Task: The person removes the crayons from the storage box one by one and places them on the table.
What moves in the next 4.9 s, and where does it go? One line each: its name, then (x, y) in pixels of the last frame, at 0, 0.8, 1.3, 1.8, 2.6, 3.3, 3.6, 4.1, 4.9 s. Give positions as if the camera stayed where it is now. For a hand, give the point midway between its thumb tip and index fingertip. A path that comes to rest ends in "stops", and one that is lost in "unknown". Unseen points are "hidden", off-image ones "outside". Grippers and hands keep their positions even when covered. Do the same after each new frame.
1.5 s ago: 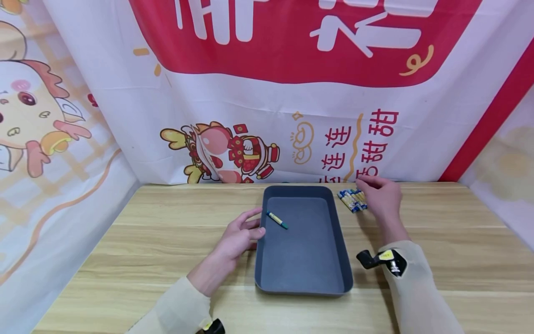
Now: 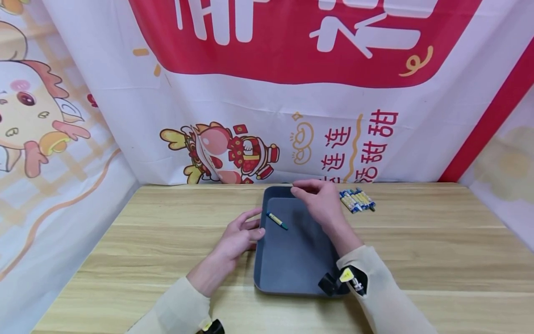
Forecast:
green crayon with yellow wrapper: (277, 221) (277, 221) (277, 221) (277, 220) (277, 220) (278, 219) (279, 215) (281, 211) (297, 195)
right hand: (289, 185) (281, 203) (279, 212) (277, 218) (275, 220) (276, 218) (278, 215) (279, 211) (297, 195)

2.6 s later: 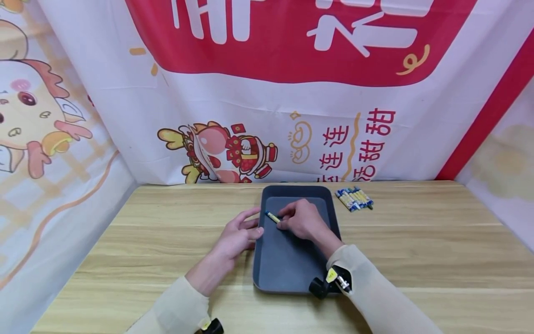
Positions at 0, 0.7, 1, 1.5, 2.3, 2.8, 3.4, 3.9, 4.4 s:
green crayon with yellow wrapper: (275, 219) (277, 218) (278, 214) (279, 211) (295, 194) (325, 183) (357, 180) (367, 189) hidden
right hand: (273, 219) (275, 217) (276, 214) (277, 210) (295, 194) (324, 184) (355, 182) (365, 190) unknown

